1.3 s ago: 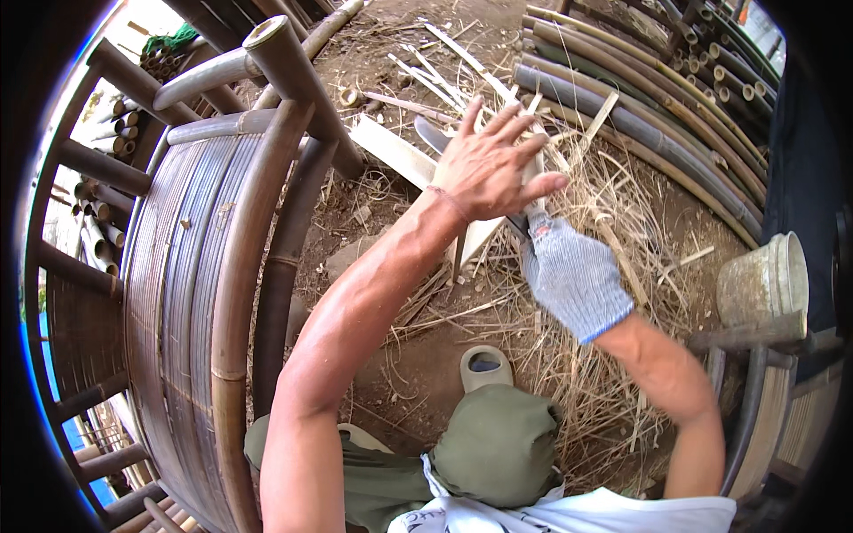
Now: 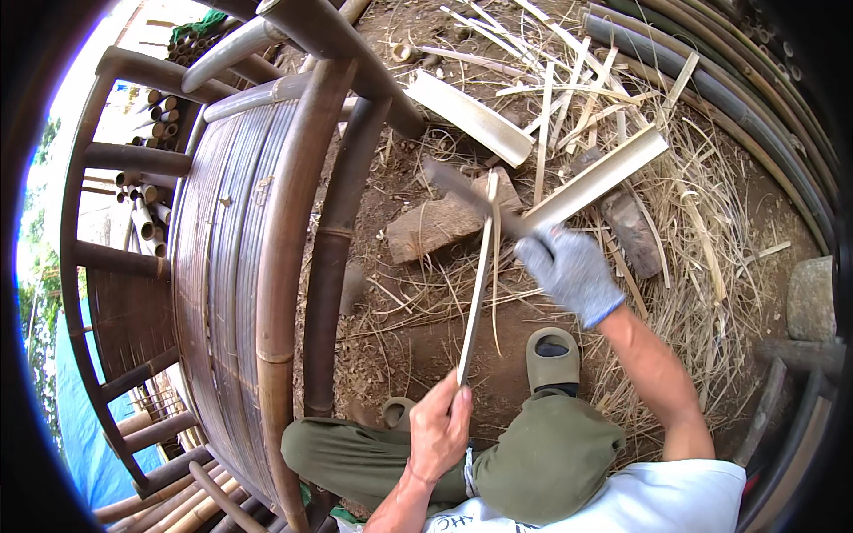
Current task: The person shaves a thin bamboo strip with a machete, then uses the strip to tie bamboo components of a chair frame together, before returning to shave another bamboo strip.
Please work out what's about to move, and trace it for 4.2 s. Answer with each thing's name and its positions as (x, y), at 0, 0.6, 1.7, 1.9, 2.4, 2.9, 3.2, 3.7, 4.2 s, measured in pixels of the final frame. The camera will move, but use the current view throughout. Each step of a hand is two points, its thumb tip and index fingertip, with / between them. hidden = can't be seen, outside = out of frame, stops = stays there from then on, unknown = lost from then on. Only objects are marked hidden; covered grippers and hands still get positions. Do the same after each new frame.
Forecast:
machete with wooden handle: (496, 213) (457, 328) (442, 257) (446, 301) (446, 328) (461, 324) (483, 241) (592, 189) (594, 237)
thin bamboo strip: (477, 293) (450, 258) (439, 304) (444, 297) (447, 294) (450, 293) (459, 301) (530, 265) (432, 255)
left hand: (462, 391)/(459, 365) (450, 343)/(467, 324) (443, 363)/(447, 343) (448, 375)/(442, 348) (445, 364)/(446, 332) (446, 370)/(443, 345) (454, 387)/(451, 362) (509, 320)/(498, 276) (397, 228)/(390, 194)
right hand: (520, 248)/(541, 249) (487, 340)/(514, 317) (476, 294)/(501, 280) (474, 321)/(508, 298) (480, 334)/(510, 314) (487, 341)/(520, 315) (528, 252)/(550, 246) (544, 237)/(531, 235) (585, 263)/(570, 242)

